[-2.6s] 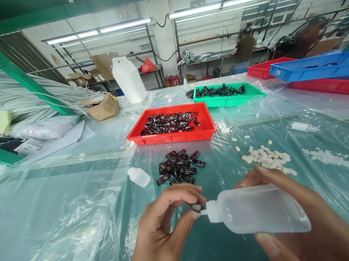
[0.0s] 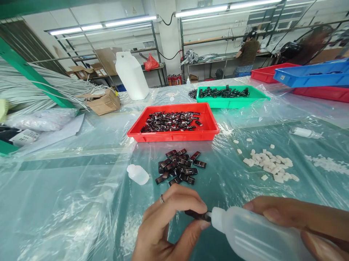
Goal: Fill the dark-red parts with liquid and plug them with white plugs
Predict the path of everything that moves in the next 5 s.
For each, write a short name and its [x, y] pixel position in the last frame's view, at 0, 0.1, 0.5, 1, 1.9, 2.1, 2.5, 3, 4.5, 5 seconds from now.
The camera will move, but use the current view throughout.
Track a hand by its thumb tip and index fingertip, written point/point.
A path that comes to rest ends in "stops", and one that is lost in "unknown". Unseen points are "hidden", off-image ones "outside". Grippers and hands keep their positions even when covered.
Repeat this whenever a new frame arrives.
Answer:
translucent squeeze bottle: hidden hidden [256, 178] [202, 213] [203, 218] stops
small dark-red part: [197, 215] [198, 215] [197, 212] [165, 175] [168, 192] [168, 193] [167, 203] [156, 196] [180, 202] [181, 200]
small white plug: hidden hidden hidden hidden hidden hidden [173, 196] [148, 195] [180, 192] hidden
left hand: [204, 215]/[209, 215] [205, 215]/[209, 212] [196, 206]/[200, 211] [170, 176]/[163, 172] [172, 193]/[170, 191] [168, 195]/[167, 195] [173, 207]/[173, 207] [164, 201]/[162, 197] unknown

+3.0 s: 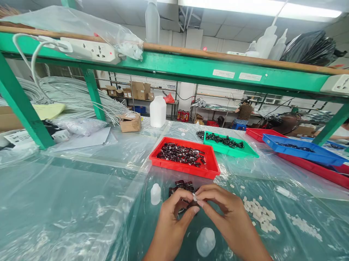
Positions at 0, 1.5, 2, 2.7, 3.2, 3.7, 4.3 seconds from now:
small dark-red part: [192, 202] [207, 206] [206, 208] [203, 210] [206, 218] [208, 222] [214, 228]
small white plug: [195, 197] [207, 201] hidden hidden hidden hidden hidden
small white plug: hidden hidden hidden hidden [215, 218] [217, 221] [222, 228]
right hand: [199, 199]/[195, 202] [210, 213]/[208, 206] unknown

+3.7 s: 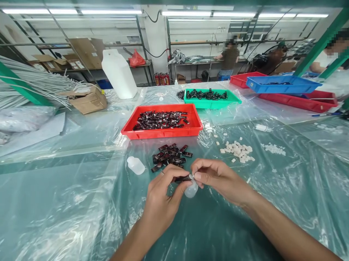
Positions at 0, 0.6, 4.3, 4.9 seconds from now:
small dark-red part: [183, 179] [188, 184] hidden hidden
left hand: [188, 179]/[190, 178] [189, 186]/[195, 185] unknown
right hand: [192, 173]/[194, 179] [195, 181]/[198, 185] unknown

